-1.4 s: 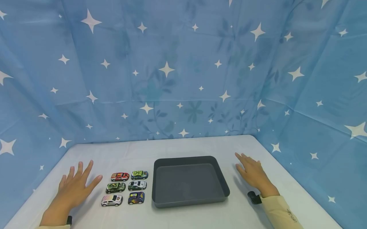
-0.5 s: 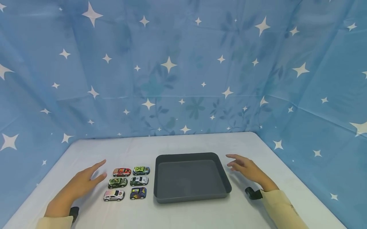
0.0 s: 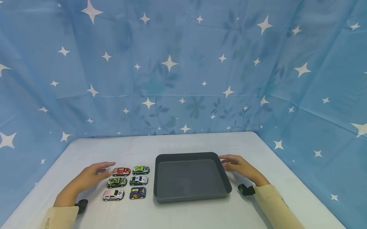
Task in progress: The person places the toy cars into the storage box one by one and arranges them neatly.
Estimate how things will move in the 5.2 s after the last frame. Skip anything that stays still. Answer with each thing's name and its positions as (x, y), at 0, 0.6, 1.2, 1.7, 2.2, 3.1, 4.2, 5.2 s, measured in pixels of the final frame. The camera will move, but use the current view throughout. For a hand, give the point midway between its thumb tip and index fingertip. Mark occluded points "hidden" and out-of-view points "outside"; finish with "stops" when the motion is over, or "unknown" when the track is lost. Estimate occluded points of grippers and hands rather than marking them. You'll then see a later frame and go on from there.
red and orange toy car: (122, 172) (122, 172) (122, 172) (122, 171) (121, 168) (125, 165) (137, 164) (151, 160)
left hand: (115, 168) (121, 168) (123, 171) (124, 172) (123, 169) (128, 166) (141, 166) (154, 161)

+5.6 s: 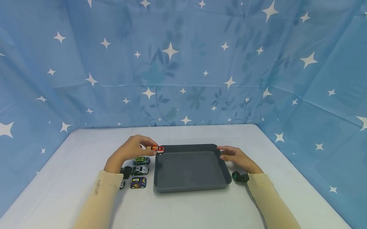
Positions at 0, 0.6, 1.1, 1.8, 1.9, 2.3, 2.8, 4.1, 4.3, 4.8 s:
red and orange toy car: (156, 149) (164, 148) (172, 147) (183, 145) (185, 145) (190, 146) (196, 148) (205, 153) stops
left hand: (159, 151) (167, 149) (175, 148) (186, 147) (187, 147) (193, 148) (199, 149) (208, 154) stops

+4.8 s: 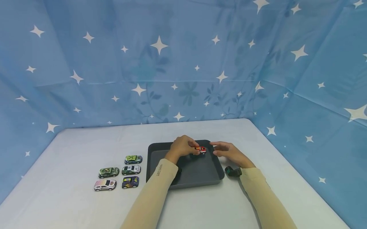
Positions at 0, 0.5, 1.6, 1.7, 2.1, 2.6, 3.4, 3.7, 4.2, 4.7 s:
left hand: (202, 151) (201, 154) (197, 149) (197, 149) (192, 150) (183, 151) (165, 153) (158, 154) (145, 158) (132, 158)

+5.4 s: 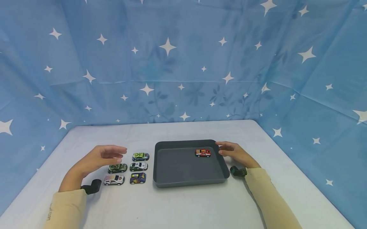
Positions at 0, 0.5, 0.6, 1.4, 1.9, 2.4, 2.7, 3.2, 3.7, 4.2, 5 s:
green camouflage toy car: (118, 168) (118, 168) (118, 168) (118, 168) (117, 168) (118, 167) (118, 166) (118, 164) (119, 158) (121, 156) (130, 154)
left hand: (125, 156) (121, 158) (121, 158) (118, 164) (119, 168) (119, 168) (120, 167) (120, 165) (121, 160) (123, 156) (133, 155)

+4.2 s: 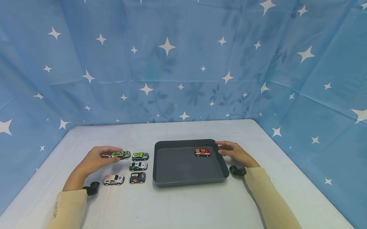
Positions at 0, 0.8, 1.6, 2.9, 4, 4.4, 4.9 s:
green camouflage toy car: (121, 155) (130, 154) (136, 155) (153, 157) (171, 150) (179, 147) (187, 148)
left hand: (123, 156) (133, 155) (139, 156) (155, 158) (172, 151) (181, 148) (189, 149)

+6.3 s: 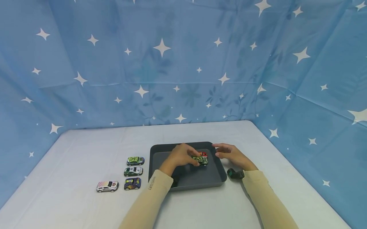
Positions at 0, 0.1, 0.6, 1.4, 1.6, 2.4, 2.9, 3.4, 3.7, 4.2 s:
left hand: (203, 162) (204, 162) (205, 166) (202, 164) (200, 163) (185, 164) (178, 164) (167, 165) (162, 167) (147, 164)

